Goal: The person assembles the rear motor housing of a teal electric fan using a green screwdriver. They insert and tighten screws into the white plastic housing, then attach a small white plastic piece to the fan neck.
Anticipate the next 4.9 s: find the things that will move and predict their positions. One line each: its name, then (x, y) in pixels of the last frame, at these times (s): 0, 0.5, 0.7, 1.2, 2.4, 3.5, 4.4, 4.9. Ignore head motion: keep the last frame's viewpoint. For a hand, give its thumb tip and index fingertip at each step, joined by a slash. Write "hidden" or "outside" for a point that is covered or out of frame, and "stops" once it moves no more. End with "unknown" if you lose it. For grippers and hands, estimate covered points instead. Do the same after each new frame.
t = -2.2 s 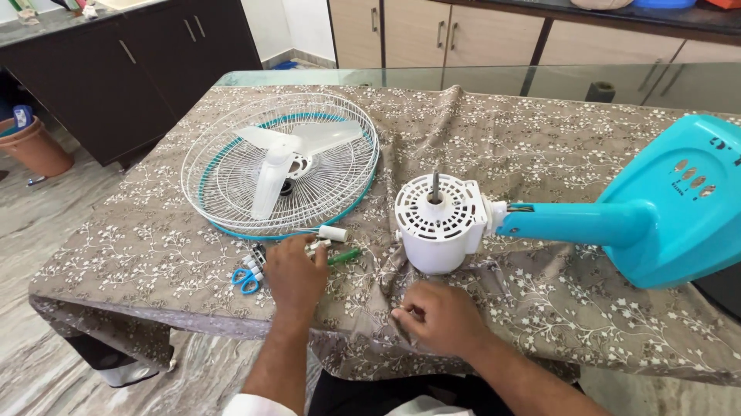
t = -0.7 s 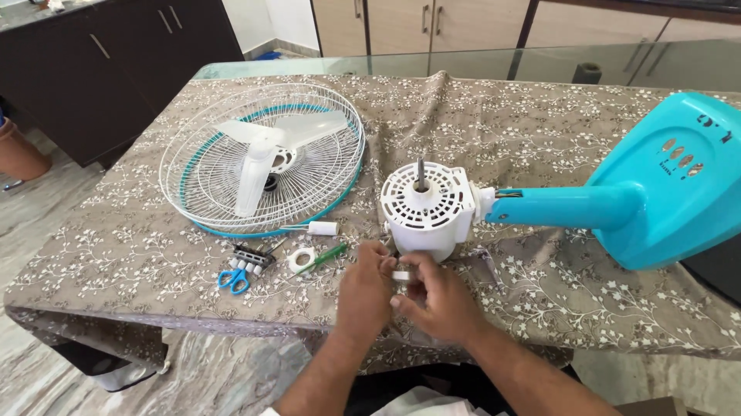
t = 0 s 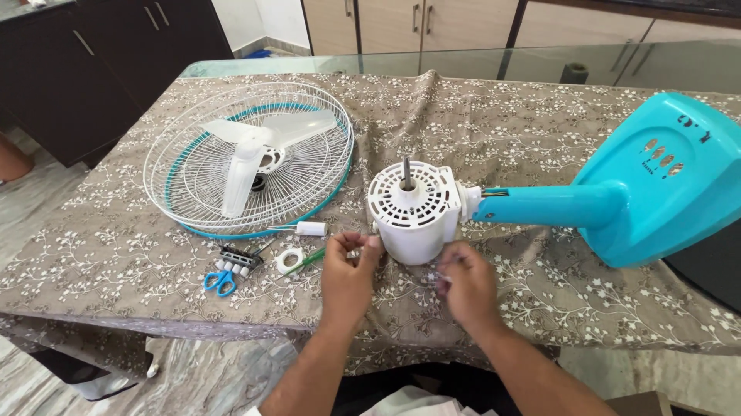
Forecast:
teal fan body with white motor housing: (556, 205) (557, 206) (560, 206) (571, 225) (560, 232) (575, 232) (582, 237) (565, 232)
small white plastic knob: (445, 278) (552, 245) (556, 247) (566, 251) (560, 266) (517, 274) (497, 215) (480, 216)
left hand: (375, 240)/(361, 239) (413, 190)/(362, 158) (440, 208)/(411, 166) (427, 295)/(430, 249) (396, 277)/(415, 263) (477, 222)/(473, 190) (469, 264)/(475, 221) (462, 240)/(468, 199)
right hand: (443, 265)/(440, 266) (582, 195)/(548, 225) (571, 190)/(557, 216) (581, 211)/(566, 231) (557, 247)/(557, 246) (504, 293)/(493, 267) (487, 221)/(497, 212) (495, 225)/(476, 212)

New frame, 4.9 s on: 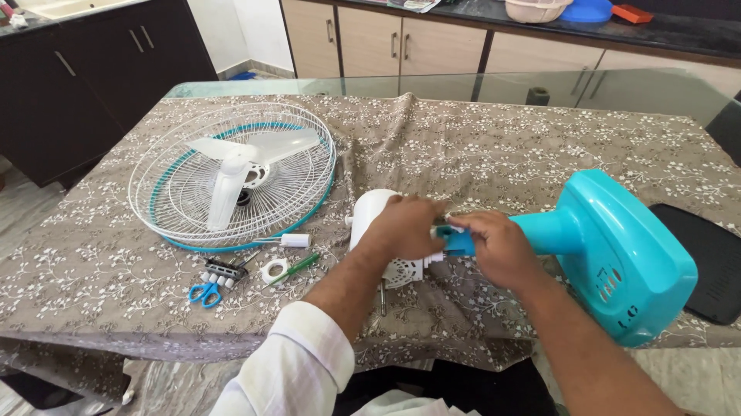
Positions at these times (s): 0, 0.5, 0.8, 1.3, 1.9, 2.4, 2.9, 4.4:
left hand: (439, 245)/(444, 208) (413, 194)/(413, 191) (424, 204)/(425, 199) stops
right hand: (468, 231)/(450, 219) (451, 227)/(462, 223) (475, 215)/(468, 200) (456, 231)/(470, 213) (481, 204)/(472, 193) (456, 230)/(447, 215) (461, 208)/(478, 205) (442, 223)/(458, 215)

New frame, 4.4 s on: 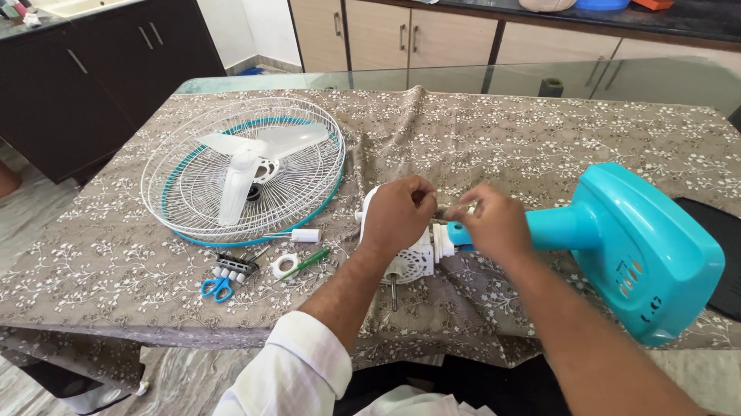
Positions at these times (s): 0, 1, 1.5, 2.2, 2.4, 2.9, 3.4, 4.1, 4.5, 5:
right hand: (450, 216)/(467, 208) (462, 227)/(461, 221) (463, 228)/(454, 214) (455, 221)/(467, 219) (454, 204)/(470, 182) (459, 226)/(467, 211) (455, 239)/(455, 193) (459, 239)/(455, 195) (462, 241)/(465, 190) (462, 243)/(451, 203)

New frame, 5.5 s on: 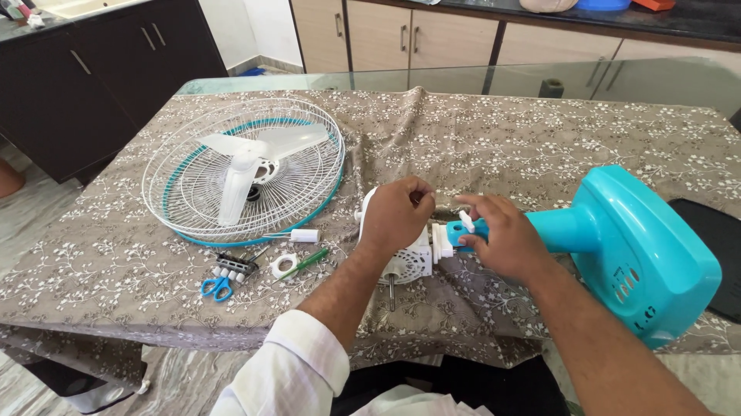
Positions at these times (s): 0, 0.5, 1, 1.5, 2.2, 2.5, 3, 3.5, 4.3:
teal fan body with white motor housing: (538, 230) (538, 229) (538, 228) (537, 229) (541, 229) (534, 229) (527, 221) (516, 186) (529, 159)
small white plastic knob: (467, 221) (466, 222) (463, 219) (467, 220) (466, 218) (466, 218) (463, 211) (460, 168) (478, 124)
left hand: (431, 197)/(430, 194) (430, 196)/(430, 193) (431, 195)/(428, 192) (419, 185)/(418, 185) (388, 266)/(376, 251) (387, 297)/(383, 295) (391, 263)/(406, 281) (387, 211)/(397, 219) (405, 144)/(412, 152)
right hand: (459, 243)/(459, 201) (462, 240)/(452, 206) (462, 241)/(456, 199) (460, 242)/(458, 194) (466, 242)/(482, 223) (492, 249)/(501, 251) (545, 214)/(509, 222) (536, 177)/(512, 183) (462, 208)/(472, 192)

